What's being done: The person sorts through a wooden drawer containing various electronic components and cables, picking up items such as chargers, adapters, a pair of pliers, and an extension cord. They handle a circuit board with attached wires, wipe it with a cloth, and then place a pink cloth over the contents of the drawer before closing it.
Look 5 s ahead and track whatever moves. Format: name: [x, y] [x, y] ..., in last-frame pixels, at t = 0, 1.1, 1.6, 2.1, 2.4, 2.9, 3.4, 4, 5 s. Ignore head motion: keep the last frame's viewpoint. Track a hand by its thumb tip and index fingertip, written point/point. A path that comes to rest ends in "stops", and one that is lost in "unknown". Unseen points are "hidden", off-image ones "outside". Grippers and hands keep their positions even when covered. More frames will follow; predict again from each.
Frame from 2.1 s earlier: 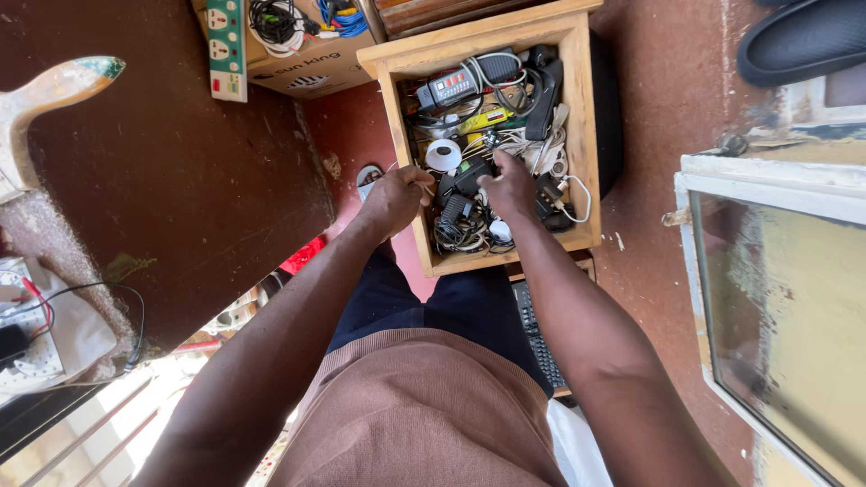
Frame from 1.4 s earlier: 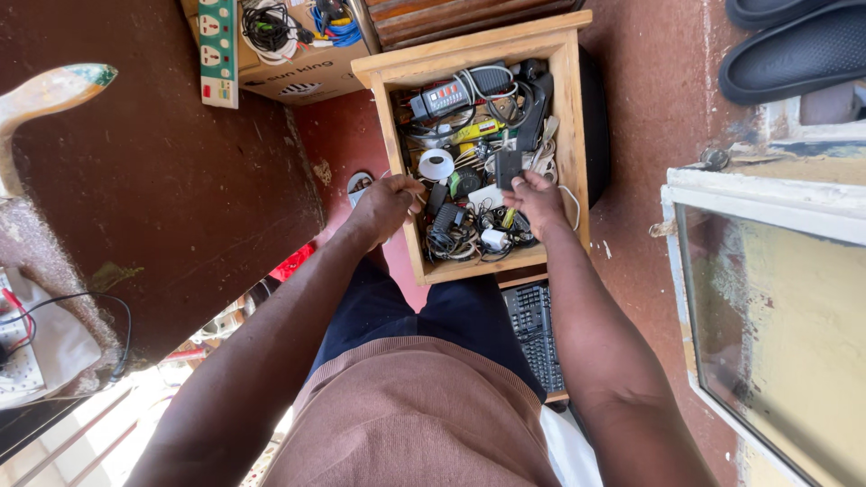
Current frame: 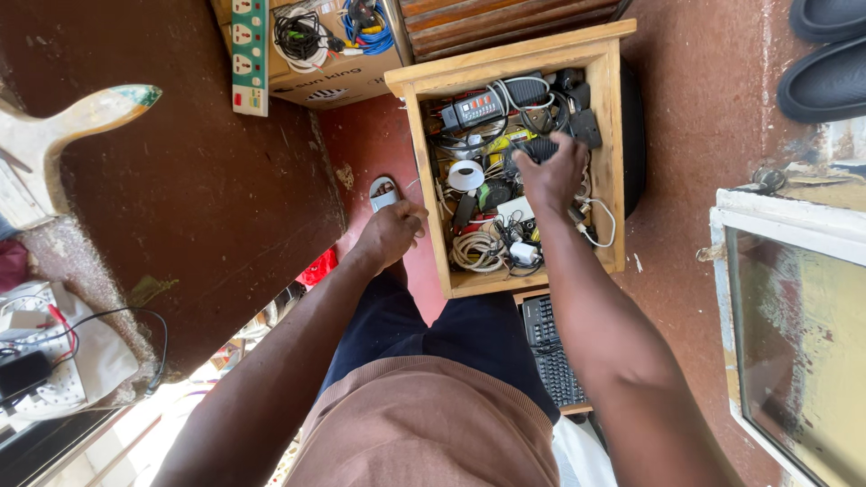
coiled off-white cable: [476, 249] [476, 210] [468, 237] stops
white charger with black cable: [525, 253] hidden [512, 241] [523, 250] [542, 231] [534, 236] [522, 221] [502, 232] [496, 229]
left hand: [419, 218]/[424, 216] [422, 221]/[426, 217] [456, 227]/[465, 222] [457, 232]/[463, 225] [463, 229]/[472, 224] [486, 237]/[500, 209] [495, 229]/[505, 214] [481, 238]/[487, 225] [477, 219]/[479, 220]
right hand: [517, 158]/[548, 144] [486, 217]/[493, 210] [503, 253]/[509, 238] [518, 263]/[533, 245] [548, 247]/[548, 229] [566, 248]/[536, 232] [550, 247]/[520, 234] [528, 245]/[514, 218] [520, 233]/[501, 208]

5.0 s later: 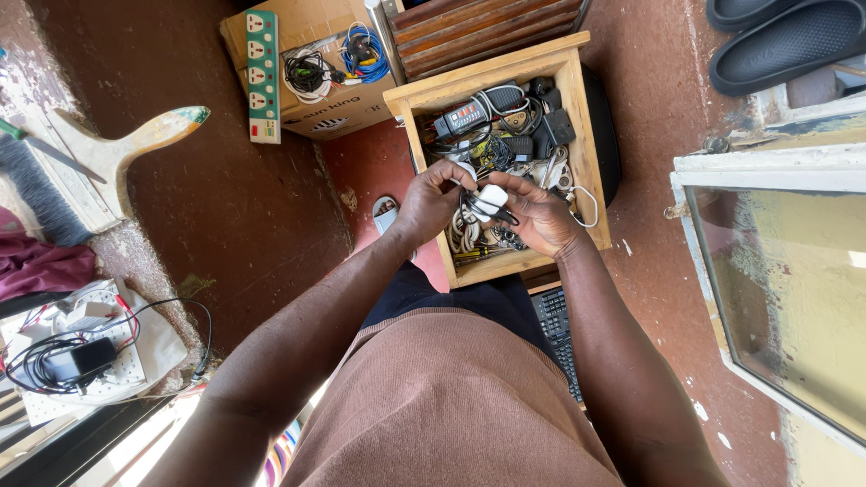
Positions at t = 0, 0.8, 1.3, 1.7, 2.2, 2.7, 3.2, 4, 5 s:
white charger with black cable: [490, 202] [484, 193] [479, 193] [474, 190] [461, 183] [461, 182] [463, 187] [462, 173] [461, 183]
left hand: [472, 189]/[474, 188] [466, 177]/[467, 182] [459, 173]/[466, 181] [459, 161]/[474, 172] [444, 162]/[479, 162] [443, 161]/[481, 161] [446, 166]/[479, 168] [444, 151]/[476, 155] [444, 160]/[475, 163]
right hand: [510, 194]/[492, 177] [510, 186]/[491, 185] [509, 184]/[487, 193] [502, 187]/[486, 192] [550, 170]/[532, 168] [571, 171]/[556, 170] [555, 214]/[556, 211] [549, 164]/[549, 171] [548, 203]/[541, 204]

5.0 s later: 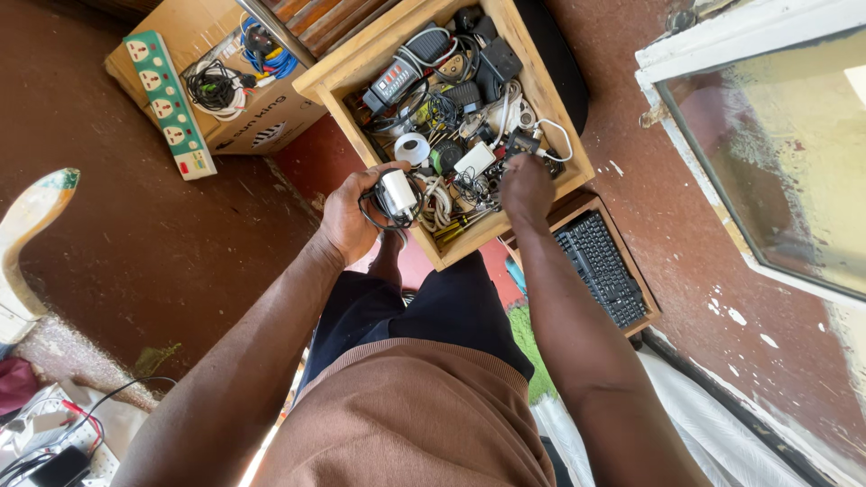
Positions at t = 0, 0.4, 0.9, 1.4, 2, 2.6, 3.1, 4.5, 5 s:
white charger with black cable: [396, 193] [401, 192] [399, 190] [396, 194] [401, 201] [436, 203] [454, 202] [554, 175] [554, 173]
black charger with white cable: [524, 143] [521, 146] [517, 150] [513, 153] [467, 219] [480, 217] stops
small black plug adapter: [514, 162] [519, 144] [453, 144] stops
left hand: [368, 175]/[406, 166] [373, 176]/[410, 167] [371, 171]/[408, 163] [368, 177]/[403, 168] [375, 183]/[409, 176] [409, 182]/[441, 175] [428, 182]/[459, 176] [501, 172]/[503, 157] [513, 193]/[512, 171]
right hand: [513, 173]/[507, 175] [511, 159]/[533, 134] [499, 153]/[501, 141] [526, 177]/[528, 145] [483, 214]/[483, 216] [525, 175]/[524, 171] [547, 164]/[534, 143] [549, 189]/[565, 177] [535, 136]/[529, 125]

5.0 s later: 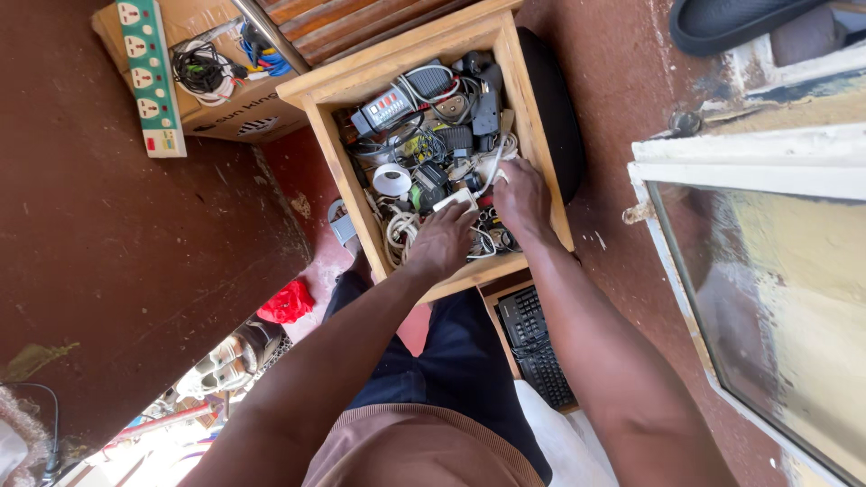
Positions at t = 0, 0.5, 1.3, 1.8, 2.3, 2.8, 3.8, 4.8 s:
flat black rectangular box: [486, 114] [486, 114] [493, 88] [442, 110] [386, 139] [375, 114] [367, 121] [367, 121]
left hand: [469, 235]/[473, 211] [438, 226]/[447, 202] [466, 178]/[462, 132] [412, 207]/[422, 175] [389, 209]/[392, 176] [342, 137]/[326, 110] [356, 178]/[381, 145] [378, 220]/[383, 208]
right hand: [503, 179]/[500, 165] [499, 158]/[513, 150] [506, 108]/[514, 80] [457, 107]/[461, 86] [397, 121]/[412, 136] [376, 117]/[395, 107] [476, 129]/[474, 117] [496, 176]/[498, 173]

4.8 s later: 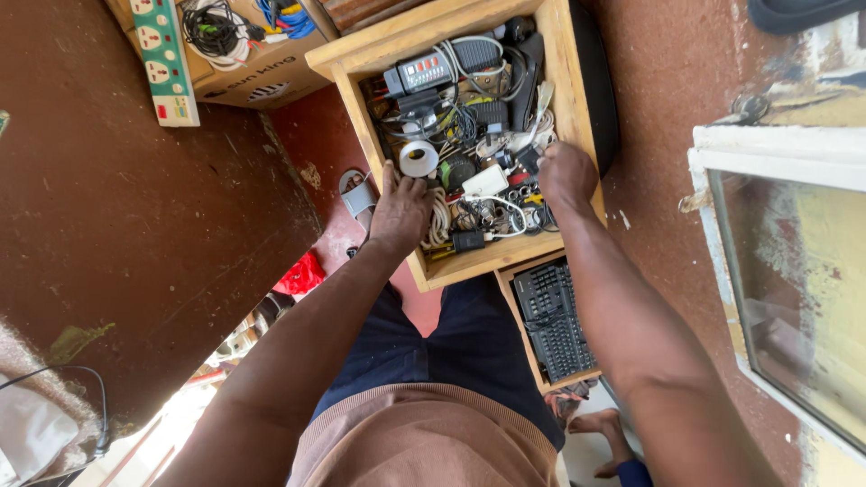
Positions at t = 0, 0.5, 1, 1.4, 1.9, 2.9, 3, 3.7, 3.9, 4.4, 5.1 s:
red-handled cutting pliers: hidden hidden hidden hidden outside outside outside outside outside hidden [533, 245]
orange-handled pliers: hidden hidden hidden hidden hidden hidden hidden hidden outside hidden [495, 241]
left hand: [425, 205]/[429, 192] [434, 215]/[439, 190] [215, 228]/[213, 199] [99, 244]/[78, 213] outside outside outside outside outside outside [457, 249]/[446, 273]
right hand: [546, 163]/[548, 160] [524, 142]/[531, 141] [179, 217]/[193, 198] outside outside outside outside outside outside outside [564, 209]/[563, 213]

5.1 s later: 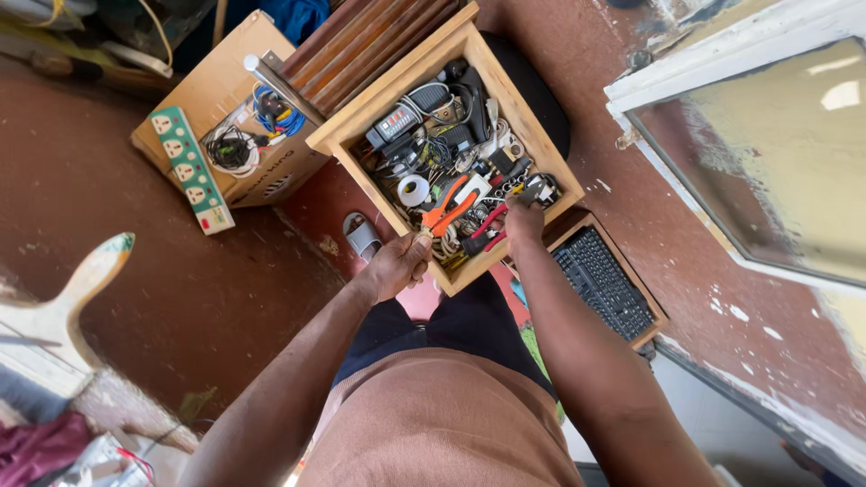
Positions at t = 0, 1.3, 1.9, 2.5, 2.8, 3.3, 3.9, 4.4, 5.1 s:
red-handled cutting pliers: [492, 225] [466, 217] stops
orange-handled pliers: [444, 212] [473, 175] stops
left hand: [427, 236]/[427, 259] [398, 278]/[402, 280] [367, 272]/[372, 265] [310, 285]/[311, 274] [298, 320]/[308, 316] [307, 326]/[319, 321] [265, 295]/[276, 283] [289, 256]/[303, 254] [278, 158]/[270, 161]
right hand: [509, 194]/[512, 198] [487, 166]/[490, 168] [374, 207]/[381, 201] [363, 204]/[358, 199] [438, 217]/[435, 200] [372, 236]/[386, 213] [306, 237]/[304, 228] [314, 232]/[314, 221] [345, 188]/[348, 182]

